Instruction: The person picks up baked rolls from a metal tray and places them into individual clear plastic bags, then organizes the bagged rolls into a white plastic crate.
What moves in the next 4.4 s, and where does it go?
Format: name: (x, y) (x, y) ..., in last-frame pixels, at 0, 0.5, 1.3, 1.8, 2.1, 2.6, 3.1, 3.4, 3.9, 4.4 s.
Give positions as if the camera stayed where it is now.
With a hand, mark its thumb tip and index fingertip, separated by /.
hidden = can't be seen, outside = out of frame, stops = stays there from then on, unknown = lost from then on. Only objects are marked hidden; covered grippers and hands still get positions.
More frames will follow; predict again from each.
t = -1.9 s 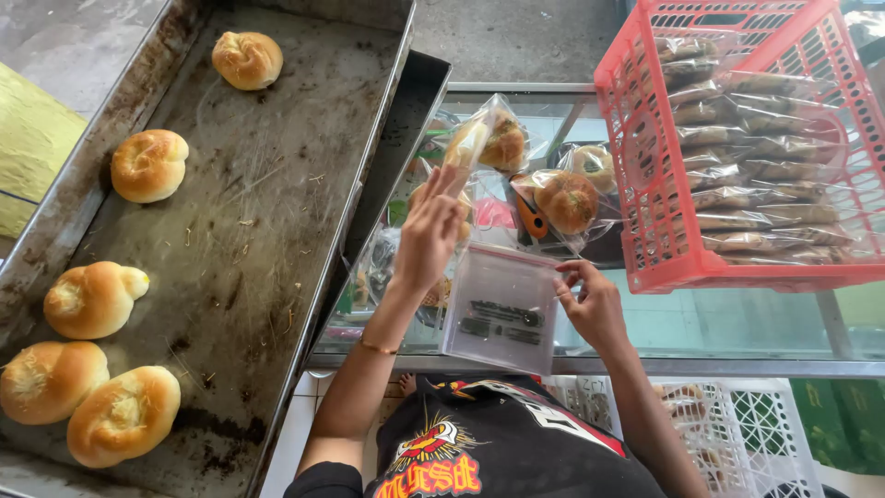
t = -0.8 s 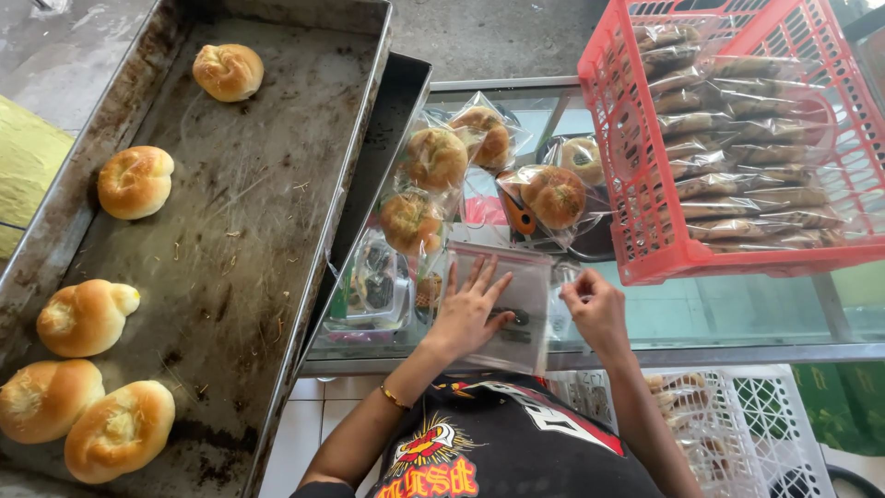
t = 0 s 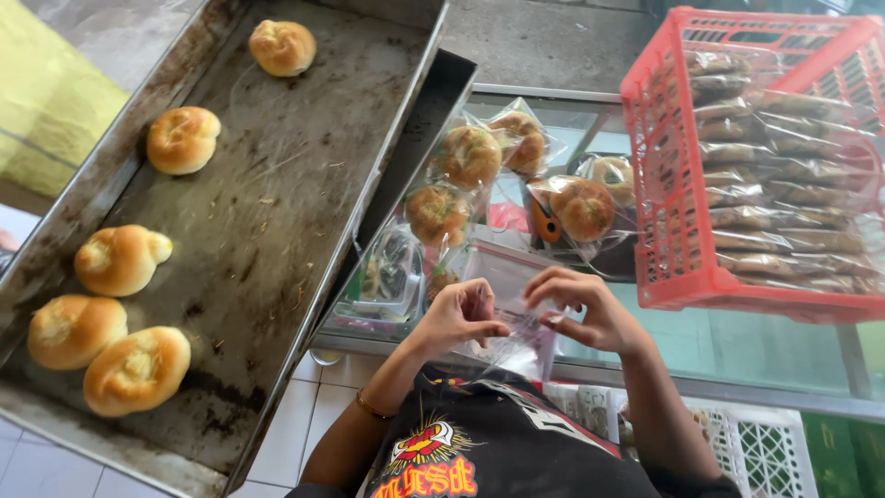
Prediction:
large oval golden roll: (137, 371) (137, 371) (137, 371) (137, 371) (137, 371) (112, 403) (262, 305) (508, 305) (509, 310) (495, 280)
clear plastic bag: (514, 336) (456, 347) (397, 325) (358, 343) (400, 370) (402, 386) (374, 346) (408, 276) (456, 262) (465, 256)
left hand: (505, 329)/(487, 315) (438, 360)/(429, 343) (400, 355)/(390, 319) (344, 336)/(342, 323) (347, 381)/(357, 352) (366, 409)/(385, 375) (354, 354)/(362, 321) (384, 317)/(383, 272) (456, 314)/(462, 269) (489, 327)/(505, 282)
right hand: (541, 321)/(533, 306) (455, 332)/(440, 324) (405, 302)/(415, 296) (343, 363)/(341, 328) (175, 355)/(187, 326) (129, 413)/(114, 369) (312, 324)/(263, 268) (564, 330)/(539, 266) (550, 317)/(527, 325) (534, 300)/(511, 288)

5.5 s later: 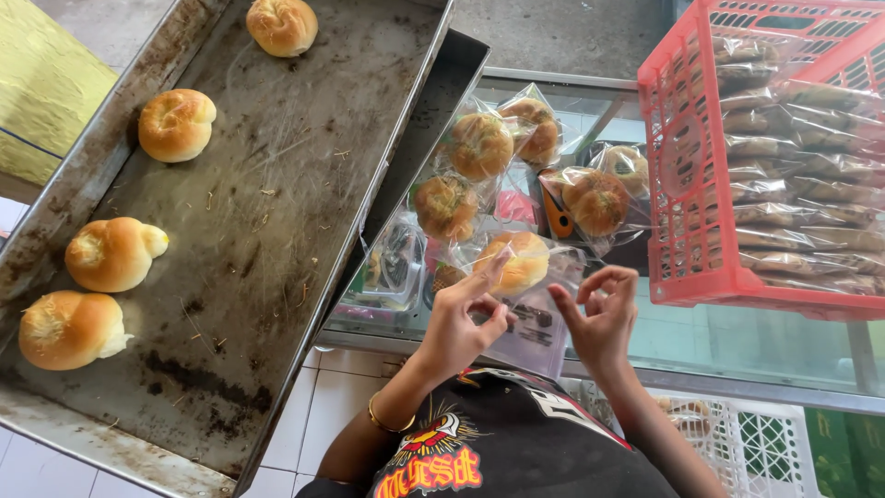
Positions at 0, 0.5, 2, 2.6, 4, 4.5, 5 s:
large oval golden roll: (513, 263) (530, 314) (470, 338) (483, 346) (470, 325) (484, 319) (486, 318)
clear plastic bag: (513, 266) (530, 309) (474, 325) (484, 335) (472, 322) (487, 319) (494, 317)
left hand: (501, 311)/(505, 249) (487, 310)/(494, 258) (436, 287)/(450, 266) (470, 295)/(472, 271) (423, 273)/(449, 274) (438, 283)/(457, 272) (432, 294)/(439, 302)
right hand: (557, 288)/(596, 277) (590, 295)/(595, 316) (507, 282)/(511, 258) (480, 274)/(481, 264) (511, 296)/(496, 282) (528, 284)/(511, 276) (533, 277)/(541, 282)

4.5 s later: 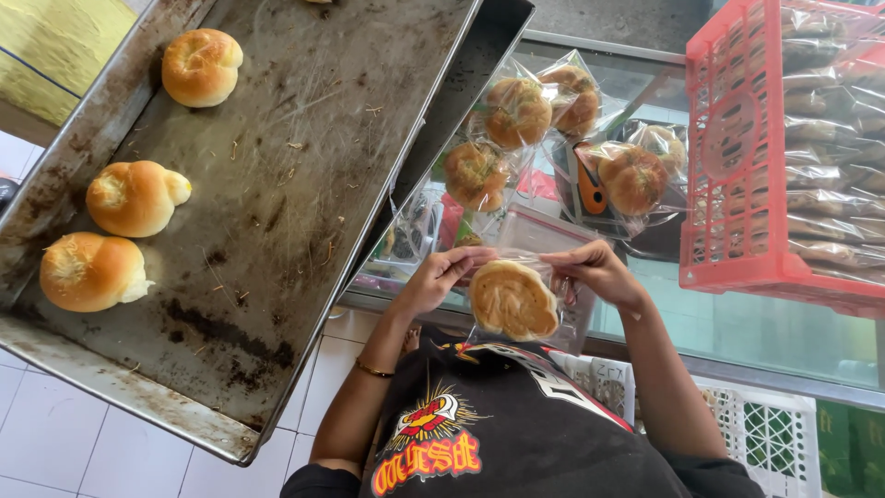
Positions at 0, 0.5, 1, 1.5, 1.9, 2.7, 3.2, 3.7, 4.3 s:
large oval golden roll: (513, 300) (515, 299) (511, 293) (512, 288) (514, 298) (522, 320) (575, 316) (714, 277) (546, 315)
clear plastic bag: (516, 300) (522, 299) (517, 294) (517, 283) (520, 294) (528, 315) (574, 319) (734, 282) (553, 318)
roll in clear bag: (474, 173) (474, 173) (474, 173) (474, 173) (474, 173) (474, 173) (482, 193) (520, 288) (518, 328)
left hand: (469, 259)/(489, 250) (461, 270)/(468, 279) (477, 280)/(454, 272) (476, 270)/(458, 266) (479, 274)/(462, 268) (499, 228)/(494, 211) (509, 198)/(505, 191) (533, 226)/(529, 214) (584, 277)/(579, 267)
right hand: (560, 268)/(544, 258) (566, 261)/(575, 267) (554, 259)/(557, 254) (573, 387)/(557, 386) (595, 378)/(594, 357) (541, 328)/(549, 309) (601, 333)/(610, 297) (718, 305)/(786, 290) (540, 351)/(562, 281)

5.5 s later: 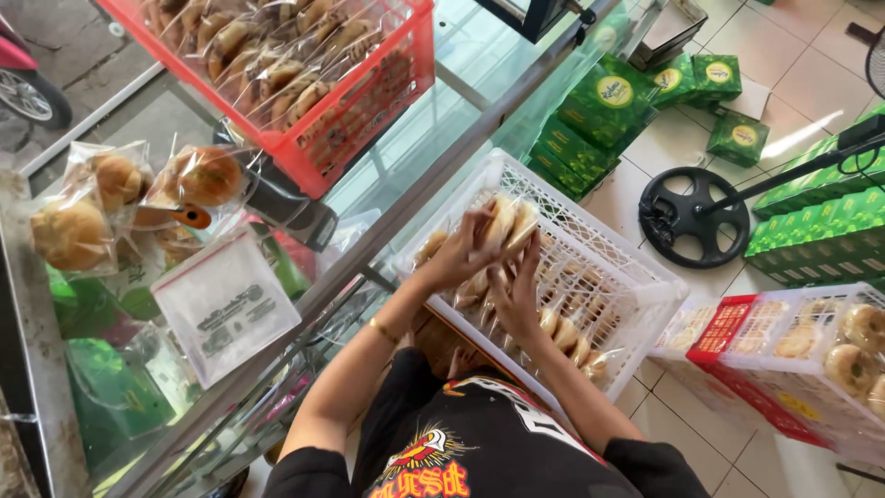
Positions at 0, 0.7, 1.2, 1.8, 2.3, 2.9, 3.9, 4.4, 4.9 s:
large oval golden roll: (520, 228) (500, 234) (490, 238) (501, 233) stops
clear plastic bag: (520, 228) (500, 234) (490, 238) (501, 233) stops
roll in clear bag: (69, 232) (69, 232) (69, 232) (69, 232) (69, 232) (69, 232) (115, 281) (120, 293) (157, 309)
roll in clear bag: (495, 224) (483, 229) (477, 231) (484, 226) stops
roll in clear bag: (207, 177) (207, 177) (207, 177) (207, 177) (207, 177) (207, 177) (231, 217) (229, 219) (186, 305)
left hand: (498, 252)/(488, 216) (478, 236)/(477, 221) (468, 250)/(470, 222) (431, 313)/(423, 326) (291, 405)/(299, 413) (118, 296)/(145, 295) (71, 328)/(88, 296) (87, 351)/(79, 294) (85, 328)/(150, 286)
right hand: (488, 268)/(537, 229) (483, 241)/(507, 216) (477, 248)/(504, 221) (459, 281)/(464, 284) (306, 316)/(293, 303) (193, 264)/(157, 210) (208, 247)/(194, 199) (205, 256)/(186, 205) (186, 331)/(79, 306)

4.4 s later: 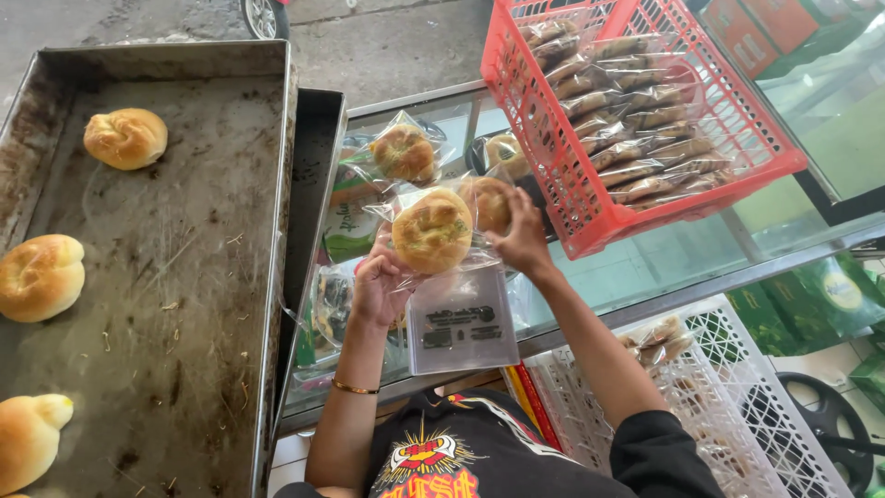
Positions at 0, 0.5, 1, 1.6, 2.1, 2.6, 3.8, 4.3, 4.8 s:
roll in clear bag: (431, 231) (447, 261) (543, 293) (675, 376) (710, 399) (769, 405) (704, 370) (700, 369) (701, 379)
roll in clear bag: (488, 206) (476, 273) (548, 319) (743, 370) (720, 406) (779, 429) (710, 390) (710, 388) (712, 400)
left hand: (391, 267)/(399, 212) (400, 246)/(448, 237) (520, 293)/(528, 255) (655, 333)/(671, 322) (686, 342)/(697, 356) (765, 418)/(748, 392) (682, 383)/(697, 363) (690, 384)/(697, 362) (650, 405)/(665, 380)
right hand: (482, 233)/(498, 184) (507, 309)/(467, 242) (552, 373)/(570, 290) (751, 428)/(805, 370) (717, 442)/(779, 402) (775, 419)/(801, 429) (705, 390)/(750, 385) (689, 389)/(731, 384) (702, 379)/(693, 368)

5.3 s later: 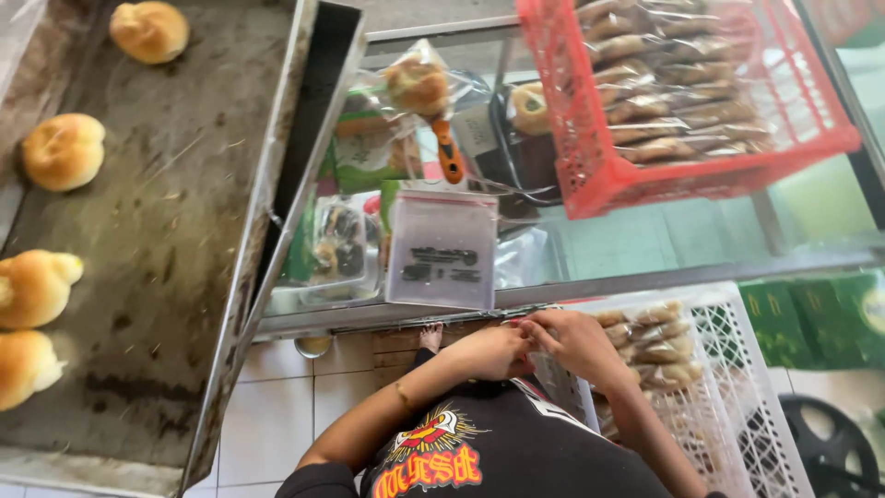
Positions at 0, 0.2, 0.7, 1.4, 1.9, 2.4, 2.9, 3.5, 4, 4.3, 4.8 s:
roll in clear bag: (418, 84) (418, 84) (390, 96) (404, 169) (640, 298) (761, 429) (695, 400) (682, 395) (683, 411) stops
left hand: (524, 365)/(535, 347) (464, 351)/(470, 338) (364, 309)/(372, 291) (412, 229)/(386, 171) (624, 311)/(628, 280) (736, 422)/(745, 418) (691, 409)/(682, 393) (643, 444)/(658, 401) (603, 449)/(611, 428) (594, 426)/(604, 402) (438, 342)/(443, 323)
right hand: (527, 327)/(529, 323) (490, 296)/(498, 294) (384, 166)/(376, 128) (415, 206)/(413, 167) (613, 333)/(677, 308) (742, 434)/(787, 452) (677, 391)/(693, 403) (674, 389)/(690, 402) (670, 368)/(729, 362) (623, 338)/(646, 313) (463, 297)/(486, 290)

